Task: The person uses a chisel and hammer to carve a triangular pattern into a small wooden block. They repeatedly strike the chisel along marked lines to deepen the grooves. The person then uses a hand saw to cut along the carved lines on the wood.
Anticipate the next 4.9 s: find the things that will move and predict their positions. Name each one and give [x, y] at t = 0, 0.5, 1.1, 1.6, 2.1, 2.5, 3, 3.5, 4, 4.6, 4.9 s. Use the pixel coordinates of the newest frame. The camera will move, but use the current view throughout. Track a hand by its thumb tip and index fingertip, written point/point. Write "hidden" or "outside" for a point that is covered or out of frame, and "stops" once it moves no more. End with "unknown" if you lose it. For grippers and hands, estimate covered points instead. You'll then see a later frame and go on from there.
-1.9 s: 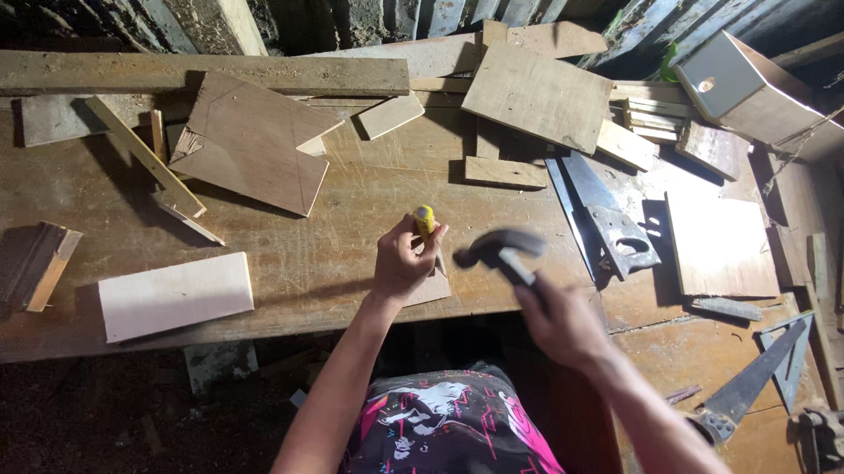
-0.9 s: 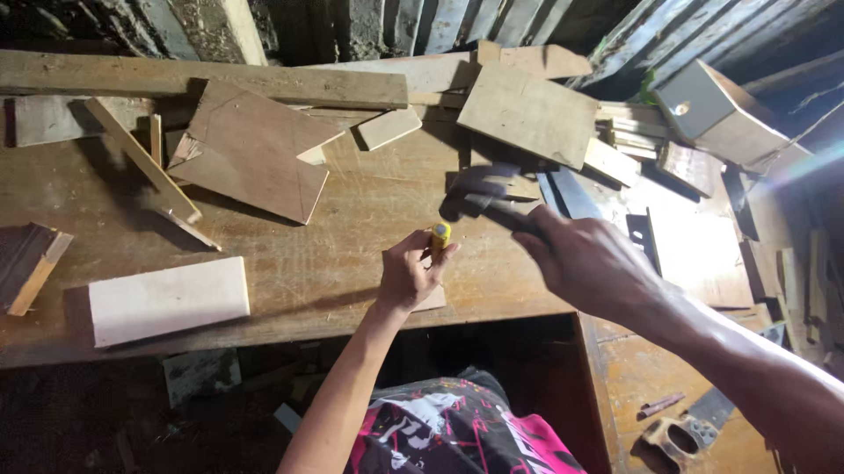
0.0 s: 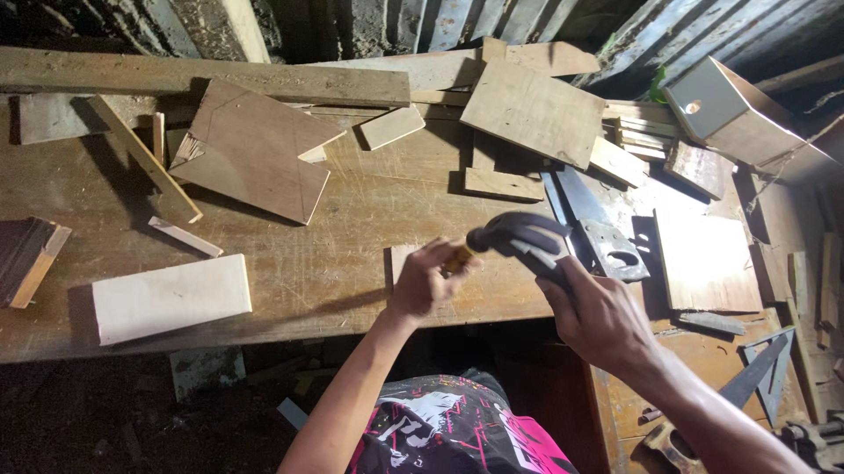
claw hammer: [543, 263] [484, 310] [465, 331] [504, 281] [492, 221] [497, 240] [510, 234] [516, 239] [571, 229] [533, 260] [516, 282]
yellow-handled chisel: [455, 262] [389, 236] [400, 234] [417, 235] [431, 242] [425, 244] [437, 247] [438, 255] [442, 256] [398, 228] [392, 227]
left hand: [472, 263]/[468, 252] [388, 223]/[382, 209] [407, 222]/[400, 212] [433, 237]/[417, 233] [446, 240]/[430, 233] [442, 238]/[429, 229] [452, 244]/[438, 237] [454, 255]/[445, 237] [457, 263]/[449, 244] [404, 213]/[401, 209] [394, 209]/[389, 200]
right hand: [548, 285]/[554, 280] [490, 327]/[502, 330] [468, 345]/[480, 347] [505, 303]/[511, 305] [504, 242]/[523, 240] [501, 256]/[517, 252] [512, 254]/[526, 250] [526, 262]/[534, 256] [564, 254]/[578, 254] [531, 277]/[538, 283] [516, 297]/[524, 308]

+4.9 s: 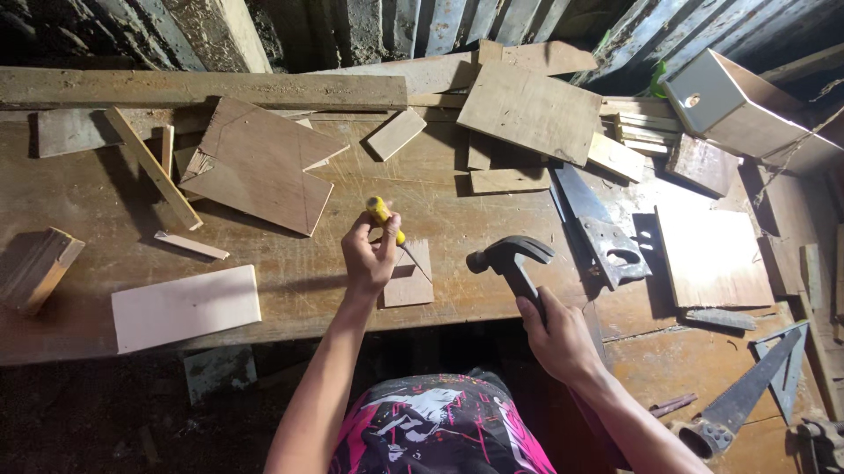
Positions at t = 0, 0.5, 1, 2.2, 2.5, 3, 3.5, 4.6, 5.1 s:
claw hammer: [522, 284] [515, 288] [553, 221] [507, 254] [487, 300] [458, 313] stops
yellow-handled chisel: [394, 233] [396, 226] [437, 240] [433, 234] [394, 222] [377, 232] [382, 229] [392, 227] [392, 226]
left hand: [396, 215]/[391, 205] [407, 220]/[400, 216] [451, 245]/[440, 233] [448, 239]/[441, 225] [396, 210]/[395, 208] [373, 216]/[369, 207] [384, 216]/[378, 206] [397, 213]/[392, 206] [398, 212]/[393, 212]
right hand: [522, 300]/[532, 310] [516, 304]/[526, 315] [545, 245]/[554, 242] [505, 278]/[517, 271] [489, 317]/[502, 316] [465, 330]/[479, 332] stops

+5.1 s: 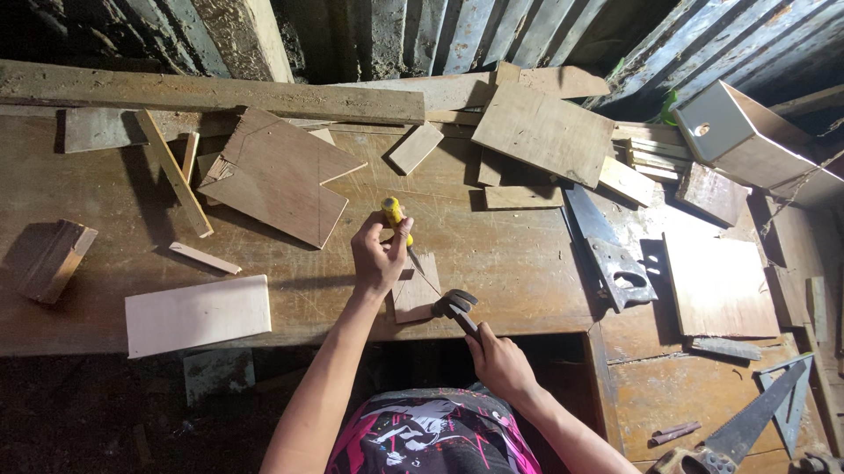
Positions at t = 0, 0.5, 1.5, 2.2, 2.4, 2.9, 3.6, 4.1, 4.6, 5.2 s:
claw hammer: [466, 320] [465, 318] [567, 137] [500, 236] [563, 182] [597, 225] [525, 267] [485, 309] [472, 312] [471, 312]
yellow-handled chisel: [402, 230] [406, 228] [416, 229] [424, 236] [430, 234] [435, 246] [442, 254] [441, 246] [399, 216] [406, 214]
left hand: [409, 218]/[404, 217] [415, 221]/[409, 221] [432, 234]/[422, 228] [442, 240]/[430, 234] [443, 248]/[433, 235] [448, 255]/[438, 237] [453, 258]/[452, 238] [454, 252]/[450, 232] [403, 207]/[399, 200] [415, 206]/[409, 205]
right hand: [470, 338]/[482, 338] [471, 335]/[482, 337] [559, 180]/[561, 176] [510, 262]/[524, 261] [568, 228]/[565, 229] [572, 261]/[575, 250] [521, 283]/[534, 281] [490, 327]/[503, 328] [476, 331]/[490, 335] [474, 330]/[488, 334]

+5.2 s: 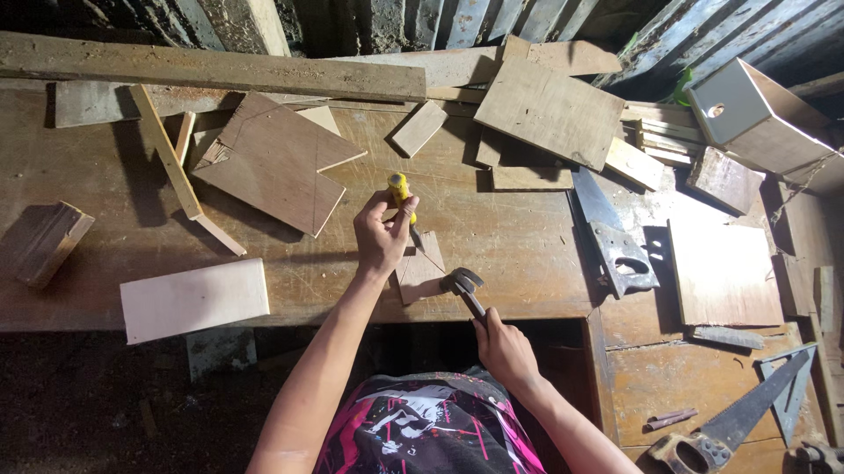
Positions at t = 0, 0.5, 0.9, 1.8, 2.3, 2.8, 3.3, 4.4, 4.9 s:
claw hammer: [473, 304] [472, 307] [472, 306] [513, 153] [556, 113] [618, 141] [574, 226] [501, 290] [505, 286]
yellow-handled chisel: [406, 207] [404, 210] [408, 210] [423, 215] [426, 214] [437, 227] [446, 235] [475, 306] [372, 263]
left hand: [415, 199]/[409, 197] [413, 200]/[407, 198] [420, 207]/[410, 208] [438, 219]/[428, 212] [442, 222]/[432, 216] [449, 233]/[441, 223] [457, 238]/[448, 221] [488, 328]/[502, 314] [361, 285]/[342, 261]
right hand: [477, 323]/[490, 326] [477, 326]/[489, 328] [478, 323]/[489, 326] [521, 187]/[532, 179] [555, 174]/[565, 157] [579, 193]/[577, 186] [527, 258]/[542, 254] [502, 308]/[506, 314] [507, 303]/[508, 311]

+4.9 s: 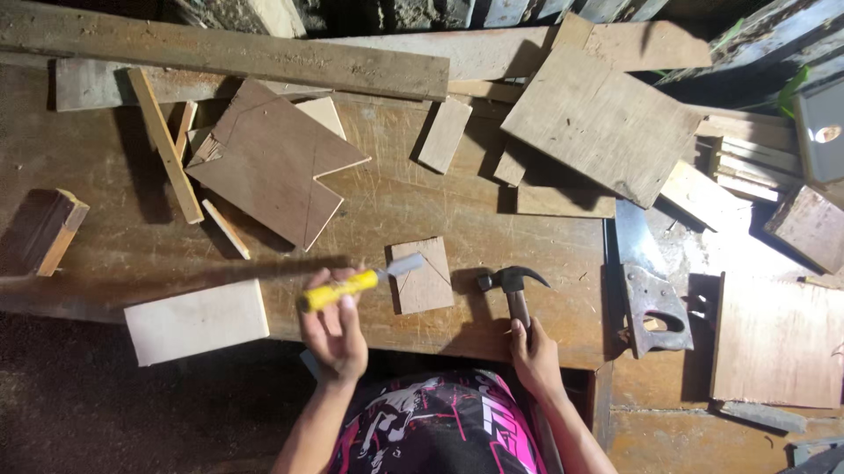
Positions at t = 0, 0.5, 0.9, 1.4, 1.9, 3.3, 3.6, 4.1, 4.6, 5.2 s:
claw hammer: [517, 305] [517, 305] [515, 302] [513, 300] [515, 299] [517, 297] [519, 295] [519, 294] [519, 293] [500, 265]
yellow-handled chisel: [363, 280] [366, 254] [377, 243] [346, 268] [349, 272] [345, 274] [340, 277] [341, 278] [364, 285] [373, 276]
left hand: [348, 303]/[330, 276] [353, 255]/[331, 219] [366, 241]/[345, 202] [327, 265]/[303, 227] [329, 270]/[304, 232] [326, 274]/[304, 233] [318, 277]/[294, 236] [320, 277]/[298, 237] [365, 286]/[366, 265] [383, 287]/[383, 268]
right hand: [516, 325]/[517, 333] [514, 320]/[512, 327] [512, 318]/[510, 324] [513, 317]/[511, 321] [515, 314]/[512, 323] [516, 314]/[513, 322] [518, 313]/[514, 322] [518, 311]/[515, 317] [517, 311]/[514, 319] [497, 288]/[509, 265]

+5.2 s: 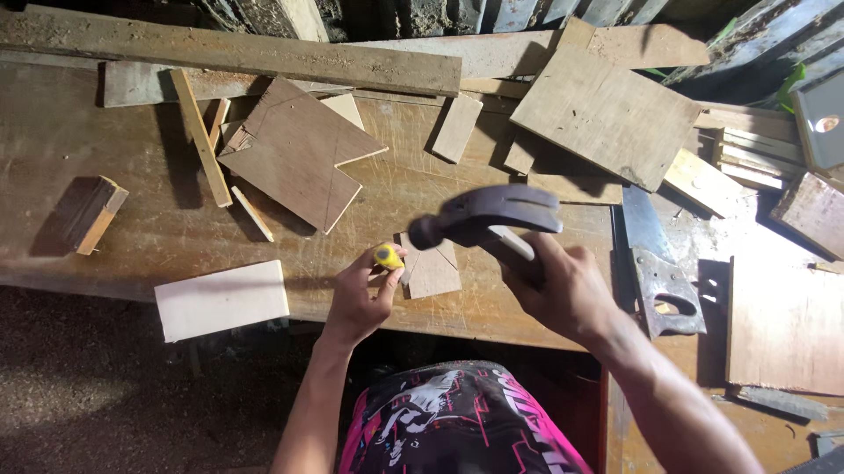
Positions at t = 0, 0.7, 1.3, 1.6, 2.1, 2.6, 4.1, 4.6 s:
claw hammer: [512, 249] [498, 211] [475, 244] [599, 165] [614, 213] [628, 212] [489, 275] [497, 271]
yellow-handled chisel: [390, 261] [399, 260] [409, 256] [417, 261] [424, 268] [418, 262] [386, 260] [351, 290]
left hand: [399, 271]/[400, 254] [405, 272]/[406, 253] [416, 272]/[414, 258] [421, 273]/[418, 261] [427, 278]/[424, 259] [422, 271]/[418, 256] [394, 269]/[397, 256] [335, 290]/[335, 273]
right hand: [508, 271]/[520, 250] [480, 233]/[501, 224] [500, 243]/[508, 239] [569, 204]/[593, 185] [582, 239]/[588, 224] [590, 225]/[598, 249] [507, 299]/[509, 280] [510, 301]/[516, 280]

